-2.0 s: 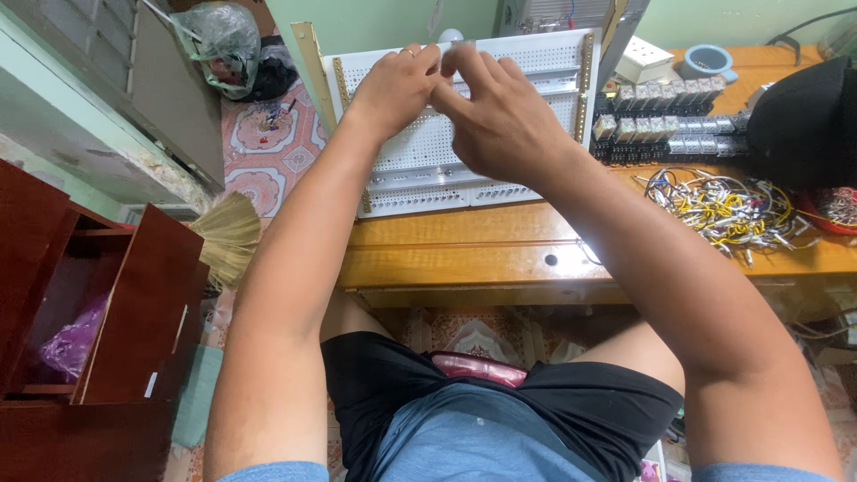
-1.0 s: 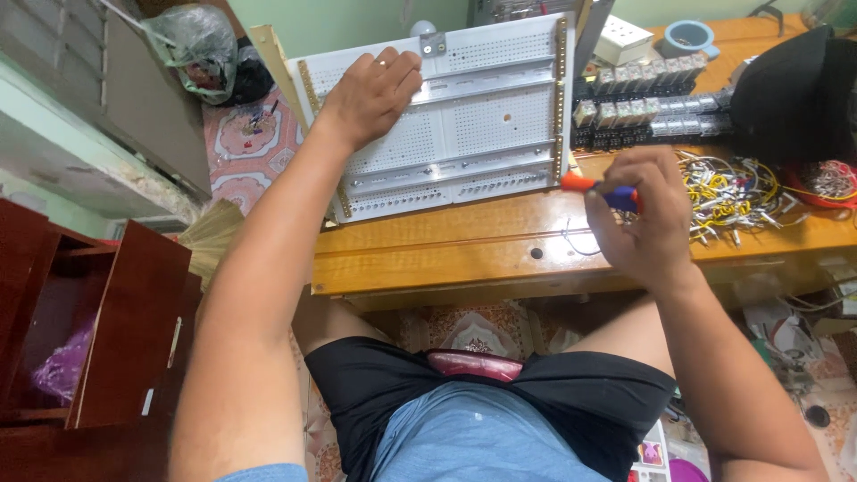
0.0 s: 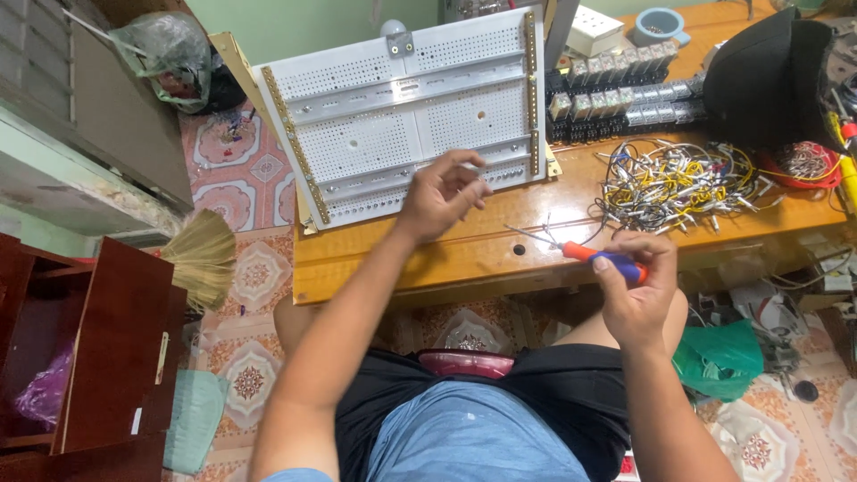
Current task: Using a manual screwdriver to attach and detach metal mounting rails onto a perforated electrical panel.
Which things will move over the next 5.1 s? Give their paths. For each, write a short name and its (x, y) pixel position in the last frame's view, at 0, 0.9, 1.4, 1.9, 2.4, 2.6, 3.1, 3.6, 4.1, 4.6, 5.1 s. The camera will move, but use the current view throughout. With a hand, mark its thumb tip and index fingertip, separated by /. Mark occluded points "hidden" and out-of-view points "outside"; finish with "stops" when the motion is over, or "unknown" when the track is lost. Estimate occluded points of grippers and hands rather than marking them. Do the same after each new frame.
orange and blue screwdriver: (577, 252) (567, 251) (575, 256) (576, 223) (572, 208) (570, 207) (564, 195) (567, 189) stops
left hand: (481, 189)/(483, 167) (505, 230)/(503, 218) (513, 239)/(511, 226) (539, 209)/(535, 181) (538, 205)/(526, 176) (533, 207)/(526, 174) (500, 175)/(508, 157) (492, 169)/(492, 150) (492, 170)/(492, 154) stops
right hand: (599, 255)/(626, 247) (587, 255)/(612, 249) (591, 266)/(602, 265) (581, 236)/(589, 241) (581, 220)/(585, 225) (582, 219)/(586, 224) (573, 216)/(572, 206) (570, 202)/(584, 189) (573, 200)/(575, 176) (568, 197)/(586, 173) (570, 194)/(588, 179)

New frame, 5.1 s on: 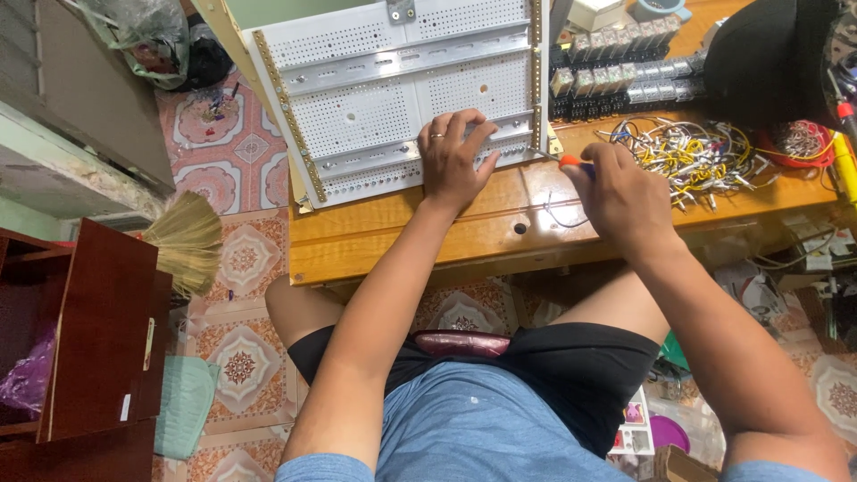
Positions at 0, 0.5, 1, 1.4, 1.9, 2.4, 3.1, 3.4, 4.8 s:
orange and blue screwdriver: (569, 162) (568, 162) (571, 159) (568, 159) (568, 159) (566, 159) (562, 161) (565, 158) (299, 87)
left hand: (492, 149)/(493, 132) (493, 152)/(493, 133) (491, 154)/(491, 138) (490, 152)/(491, 141) (489, 151)/(490, 142) (488, 151)/(489, 142) (487, 149)/(488, 143) (492, 152)/(488, 145) (310, 90)/(280, 71)
right hand: (573, 169)/(591, 153) (577, 176)/(587, 155) (575, 168)/(593, 143) (571, 167)/(585, 141) (575, 171)/(585, 143) (577, 178)/(585, 141) (571, 171)/(581, 156) (567, 165)/(586, 147) (304, 99)/(321, 82)

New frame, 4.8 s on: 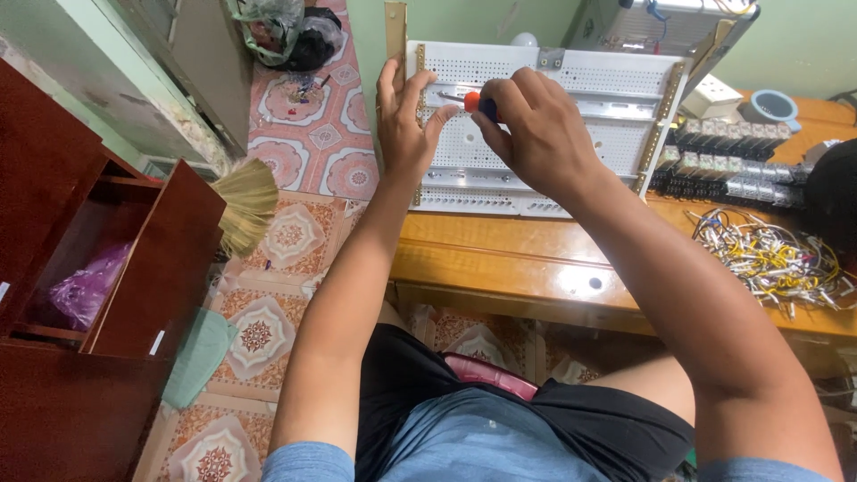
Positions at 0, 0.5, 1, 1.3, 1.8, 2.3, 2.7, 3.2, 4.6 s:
orange and blue screwdriver: (473, 100) (468, 101) (453, 103) (450, 97) (452, 96) (451, 91) (454, 95) (459, 99) (482, 92)
slotted metal mounting rail: (573, 107) (573, 107) (573, 107) (573, 107) (573, 107) (581, 145) (586, 144) (571, 138) (558, 94)
left hand: (454, 103)/(436, 80) (458, 106)/(435, 80) (446, 110)/(434, 81) (434, 117)/(434, 83) (439, 112)/(432, 80) (436, 114)/(430, 77) (430, 111)/(427, 71) (442, 98)/(433, 72) (448, 92)/(439, 78)
right hand: (474, 112)/(492, 101) (471, 111)/(488, 102) (436, 124)/(474, 109) (437, 128)/(449, 109) (469, 104)/(434, 99) (443, 106)/(438, 92) (471, 112)/(446, 103) (473, 108)/(438, 97) (490, 109)/(476, 103)

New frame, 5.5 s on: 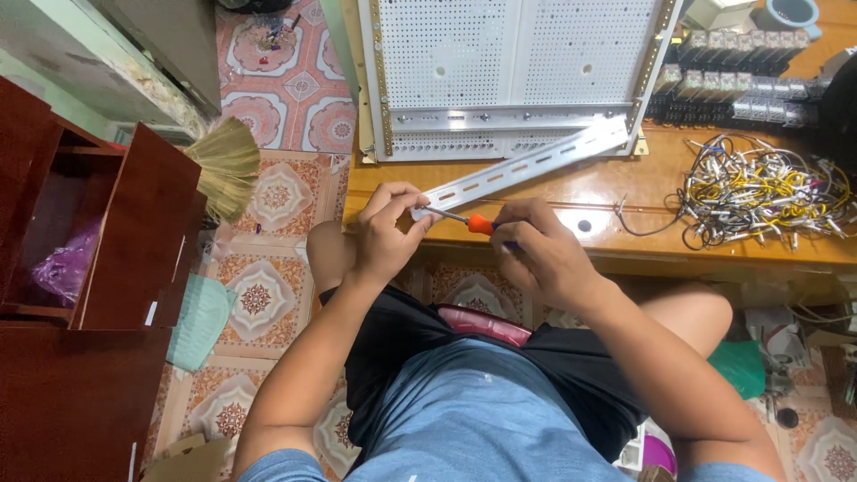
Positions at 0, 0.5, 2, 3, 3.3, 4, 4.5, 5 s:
orange and blue screwdriver: (481, 224) (524, 225) (668, 241) (664, 248) (671, 248) (679, 170) (674, 159) (672, 157)
slotted metal mounting rail: (520, 169) (520, 186) (559, 186) stops
left hand: (436, 211)/(426, 200) (428, 212)/(424, 204) (583, 194)/(583, 188) (589, 209)/(590, 200) (588, 215)/(592, 202) (567, 129)/(577, 111) (565, 127)/(575, 112) (564, 129)/(570, 120)
right hand: (498, 245)/(495, 240) (538, 244)/(542, 241) (690, 256)/(698, 260) (679, 261)/(686, 263) (686, 262)/(693, 266) (690, 185)/(692, 187) (674, 172)/(697, 156) (671, 172)/(686, 144)

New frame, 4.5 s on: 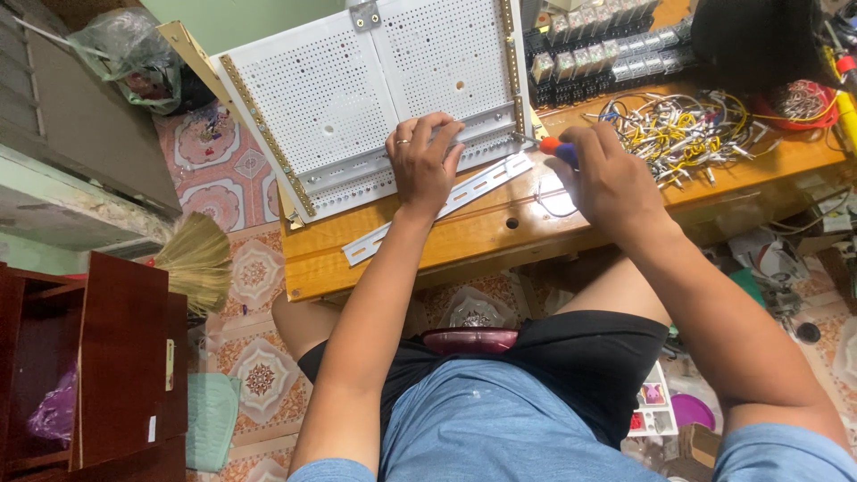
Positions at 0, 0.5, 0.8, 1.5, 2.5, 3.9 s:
left hand: (460, 142)/(461, 127) (460, 144)/(460, 135) (458, 143)/(460, 138) (459, 141)/(458, 142) stops
right hand: (555, 157)/(567, 138) (553, 158)/(554, 130) (554, 157)/(559, 133) (558, 150)/(576, 129) (553, 153)/(555, 124) (565, 158)/(569, 131)

